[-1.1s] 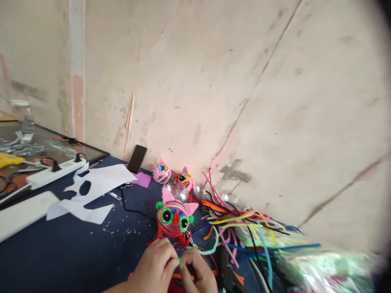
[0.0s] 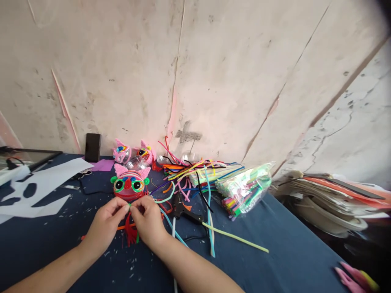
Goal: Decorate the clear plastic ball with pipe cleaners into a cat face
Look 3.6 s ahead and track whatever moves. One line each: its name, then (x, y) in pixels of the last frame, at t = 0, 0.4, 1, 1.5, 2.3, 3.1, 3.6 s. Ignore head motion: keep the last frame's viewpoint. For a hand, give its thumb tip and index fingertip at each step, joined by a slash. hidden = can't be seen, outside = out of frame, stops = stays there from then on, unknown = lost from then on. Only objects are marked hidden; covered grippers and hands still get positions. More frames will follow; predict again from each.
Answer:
small green pipe cleaner piece: (130, 205) (134, 204) (127, 210) (120, 216) (126, 216) (118, 219) hidden
left hand: (130, 205)/(129, 212) (134, 204)/(133, 209) (122, 218)/(121, 226) (117, 211)/(117, 220) (121, 216)/(126, 217) (112, 217)/(114, 227) (121, 218)/(123, 227)
right hand: (133, 208)/(131, 212) (137, 206)/(136, 212) (130, 218)/(126, 224) (120, 217)/(123, 221) (132, 215)/(129, 223) (114, 222)/(119, 226) (128, 219)/(125, 228)

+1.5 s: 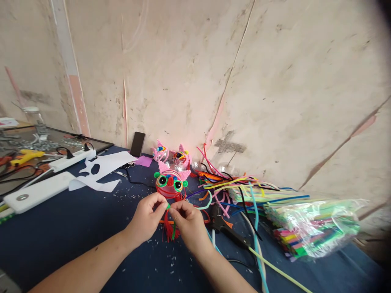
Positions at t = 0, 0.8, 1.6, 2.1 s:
left hand: (167, 202)/(165, 210) (170, 207)/(173, 210) (164, 206)/(165, 215) (168, 210)/(169, 218)
right hand: (169, 208)/(170, 213) (178, 210)/(176, 216) (166, 210)/(167, 217) (174, 212)/(172, 221)

